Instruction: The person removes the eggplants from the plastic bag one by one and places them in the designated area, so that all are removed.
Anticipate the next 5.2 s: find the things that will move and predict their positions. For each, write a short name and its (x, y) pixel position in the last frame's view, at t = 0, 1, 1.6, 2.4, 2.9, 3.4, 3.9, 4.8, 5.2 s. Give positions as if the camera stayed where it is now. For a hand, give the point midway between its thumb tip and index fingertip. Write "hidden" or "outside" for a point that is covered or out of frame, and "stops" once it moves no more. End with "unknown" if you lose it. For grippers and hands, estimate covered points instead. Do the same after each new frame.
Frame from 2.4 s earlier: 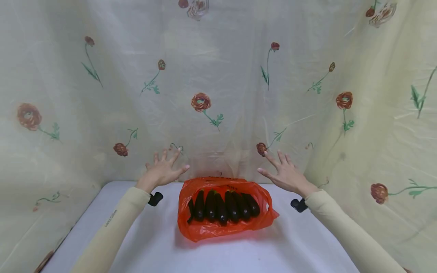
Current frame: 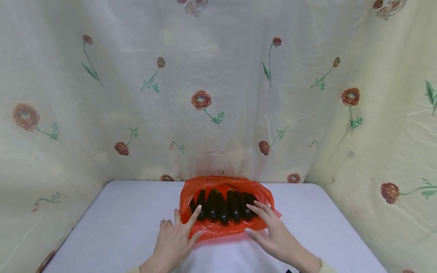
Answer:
left hand: (208, 214) (199, 207) (202, 203) (198, 205) (202, 205) (209, 209) (211, 211) (213, 212) (215, 214)
right hand: (248, 211) (243, 204) (245, 198) (250, 195) (251, 194) (252, 194) (253, 193) (257, 193) (257, 193)

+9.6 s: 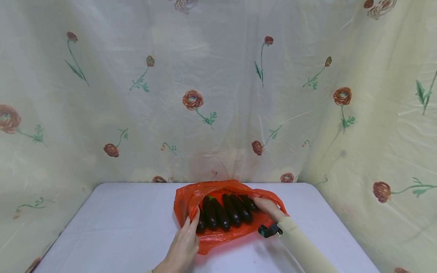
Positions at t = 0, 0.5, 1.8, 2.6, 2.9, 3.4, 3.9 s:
dark purple eggplant: (249, 202) hidden (240, 212) (242, 210) (249, 202) (261, 192) (273, 184)

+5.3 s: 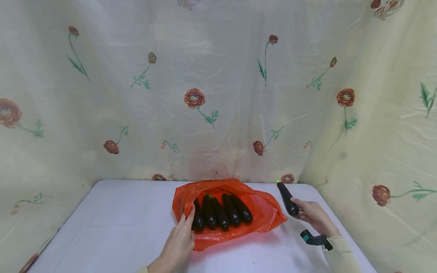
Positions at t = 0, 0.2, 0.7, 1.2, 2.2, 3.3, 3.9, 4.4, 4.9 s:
dark purple eggplant: (287, 199) (287, 202) (286, 206) (285, 210) (285, 211) hidden hidden hidden (286, 212)
right hand: (292, 196) (292, 200) (292, 205) (290, 208) (291, 207) (287, 205) (277, 208) (276, 209) (286, 210)

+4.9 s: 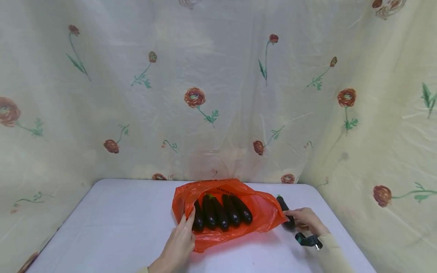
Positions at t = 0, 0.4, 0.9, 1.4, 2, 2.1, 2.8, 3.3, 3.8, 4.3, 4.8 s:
red plastic bag: (225, 214) (225, 214) (225, 214) (225, 214) (224, 213) (224, 213) (222, 216) (222, 222) stops
left hand: (202, 216) (202, 216) (202, 216) (202, 216) (201, 215) (201, 215) (193, 219) (204, 229) (211, 235) (212, 236) (213, 238)
right hand: (286, 210) (286, 209) (288, 208) (294, 203) (297, 200) (297, 199) (294, 194) (293, 191) (289, 183) (271, 183) (256, 185)

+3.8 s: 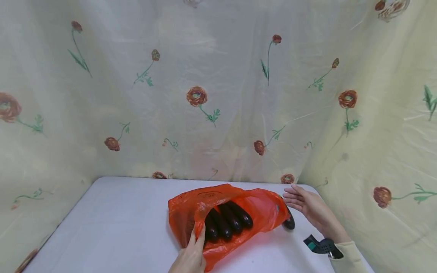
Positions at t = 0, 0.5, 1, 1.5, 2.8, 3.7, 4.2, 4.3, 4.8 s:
left hand: (211, 233) (212, 235) (213, 237) (212, 236) (213, 237) (212, 227) (210, 224) (210, 224) (204, 217)
right hand: (290, 182) (271, 183) (257, 184) (246, 194) (247, 198) (243, 205) (244, 202) (245, 201) (240, 202)

